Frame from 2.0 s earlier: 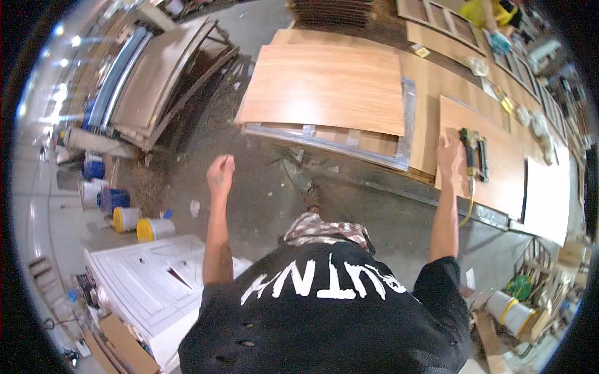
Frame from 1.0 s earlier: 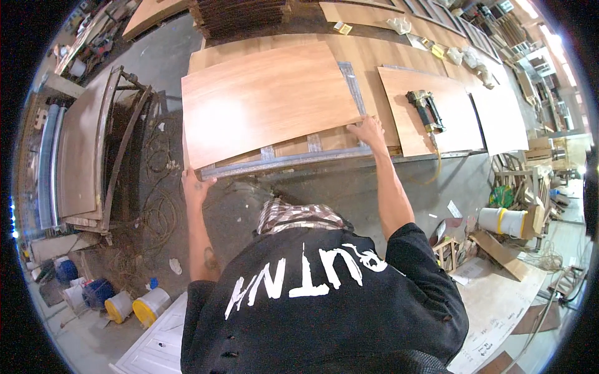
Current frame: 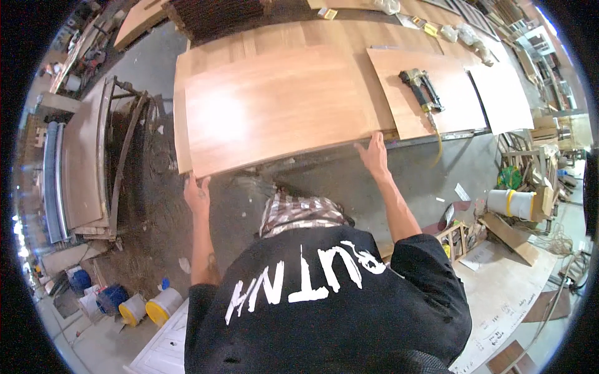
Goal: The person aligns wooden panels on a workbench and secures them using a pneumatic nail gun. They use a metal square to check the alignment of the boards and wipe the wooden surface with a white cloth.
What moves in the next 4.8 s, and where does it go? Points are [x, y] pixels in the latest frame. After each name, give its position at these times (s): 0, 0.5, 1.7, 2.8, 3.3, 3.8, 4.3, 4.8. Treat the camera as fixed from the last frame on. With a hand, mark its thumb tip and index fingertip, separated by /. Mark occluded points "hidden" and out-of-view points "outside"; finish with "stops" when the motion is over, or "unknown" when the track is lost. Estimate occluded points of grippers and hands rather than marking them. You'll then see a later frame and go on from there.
wooden veneer panel: [278, 108] [275, 108] [273, 111] [281, 106] [312, 96] [302, 95] [288, 109] [285, 117]
yellow pneumatic nail gun: [421, 89] [421, 89] [421, 89] [421, 89] [421, 89] [412, 82] [393, 144] [385, 146]
left hand: [207, 179]/[194, 172] [206, 180]/[194, 176] [200, 181]/[194, 180] [197, 183]/[193, 180] [347, 116]/[338, 101] [338, 120]/[337, 101] [337, 124]/[334, 102] [343, 122]/[339, 101]
right hand: [356, 145]/[370, 133] [358, 146]/[369, 139] [360, 141]/[366, 135] [360, 145]/[365, 141] [363, 146]/[365, 137] [411, 94]/[420, 81] [387, 153]/[386, 151] [380, 154]/[384, 154]

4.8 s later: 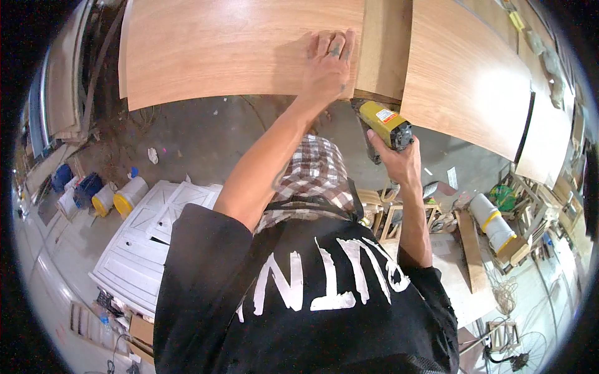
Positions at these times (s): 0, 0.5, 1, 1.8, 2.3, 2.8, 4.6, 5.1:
wooden veneer panel: [241, 42] [242, 42] [185, 28] [200, 32] [202, 33] [207, 26] stops
yellow pneumatic nail gun: [384, 128] [388, 134] [426, 166] outside outside outside [166, 146] [172, 146]
left hand: [343, 62]/[348, 32] [351, 62]/[352, 37] [110, 37]/[113, 47] [157, 2]/outside outside unknown
right hand: [371, 135]/[379, 133] [379, 141]/[387, 138] [364, 167]/[411, 148] outside outside outside [175, 142]/[200, 118] [180, 146]/[209, 130]

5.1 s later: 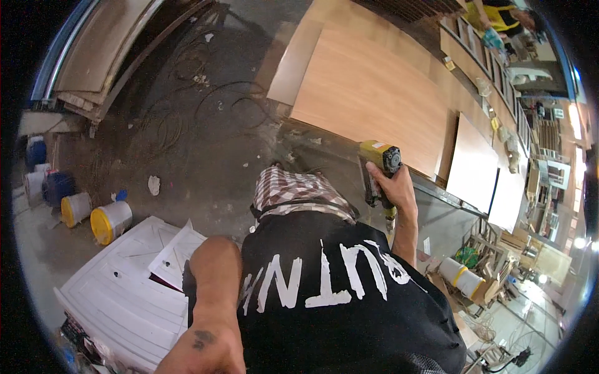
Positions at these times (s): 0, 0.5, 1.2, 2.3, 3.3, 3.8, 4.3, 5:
wooden veneer panel: [374, 98] [374, 98] [369, 80] [357, 81] [384, 100] [374, 101] [379, 104] [368, 95]
yellow pneumatic nail gun: [379, 164] [360, 136] [315, 106] [347, 116] [463, 103] [457, 102] [474, 139] [462, 157]
right hand: [367, 167]/[375, 166] [348, 142]/[359, 139] [311, 111]/[323, 110] [343, 119]/[354, 119] [452, 98]/[453, 104] [448, 99]/[448, 104] [468, 127]/[469, 134] [425, 164]/[435, 170]

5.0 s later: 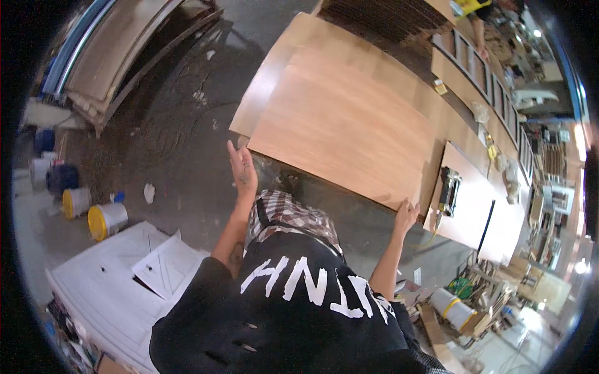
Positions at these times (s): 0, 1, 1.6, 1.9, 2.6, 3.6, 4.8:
wooden veneer panel: [342, 126] [311, 171] [322, 163] [346, 98] [302, 111] [318, 112] [328, 112]
yellow pneumatic nail gun: [449, 190] [449, 190] [449, 190] [449, 190] [449, 186] [462, 260] [493, 227]
left hand: [246, 152]/[230, 141] [202, 112]/[222, 97] [198, 63]/[234, 51] [232, 13]/[238, 17] [255, 73]/[249, 77] [396, 130]/[394, 114] [378, 233]/[371, 227]
right hand: [407, 198]/[419, 204] [382, 247]/[386, 238] [411, 229]/[420, 217] [438, 154]/[441, 157] [434, 188]/[443, 187] [460, 267]/[456, 265] [485, 229]/[488, 229]

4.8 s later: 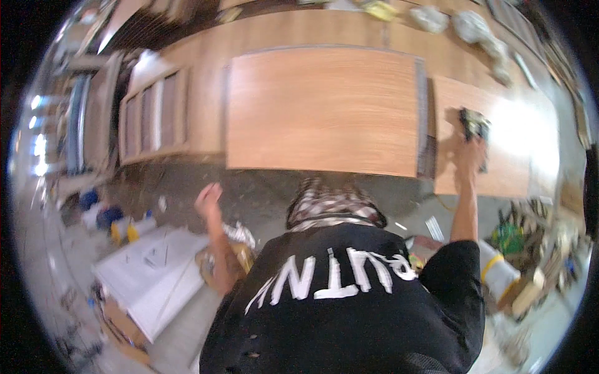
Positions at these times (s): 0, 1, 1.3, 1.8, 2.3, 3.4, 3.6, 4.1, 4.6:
wooden veneer panel: [323, 110] [329, 105] [335, 106] [332, 105] [333, 108] [337, 102] [335, 105] [332, 109] [341, 103]
left hand: [215, 188]/[212, 184] [232, 114]/[222, 112] [233, 106]/[221, 105] [226, 118]/[226, 113] [236, 160]/[231, 157] [235, 153]/[231, 150] [235, 156]/[231, 152] [237, 158]/[233, 154] [318, 143]/[305, 126]
right hand: [459, 138]/[469, 138] [406, 136]/[425, 133] [410, 137]/[427, 134] [405, 146]/[425, 138] [410, 175]/[419, 169] [413, 168]/[417, 166] [410, 170]/[413, 168] [414, 171]/[416, 170] [414, 174]/[414, 174]

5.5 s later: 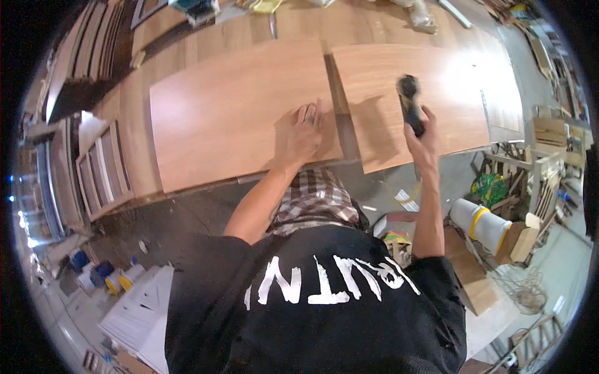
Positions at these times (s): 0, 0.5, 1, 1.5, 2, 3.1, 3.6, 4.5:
wooden veneer panel: [245, 112] [244, 123] [243, 124] [231, 114] [208, 131] [203, 123] [208, 125] [210, 121]
yellow pneumatic nail gun: [410, 103] [368, 171] [371, 170] [352, 158] [139, 91] [163, 74] stops
left hand: [322, 122]/[321, 101] [330, 123]/[325, 101] [324, 125]/[327, 100] [222, 107]/[212, 101] [184, 97]/[177, 92] [178, 98]/[179, 96] stops
right hand: [405, 125]/[416, 115] [360, 175]/[369, 171] [361, 175]/[370, 170] [337, 160]/[347, 155] [129, 98]/[141, 92] [156, 82]/[163, 76] stops

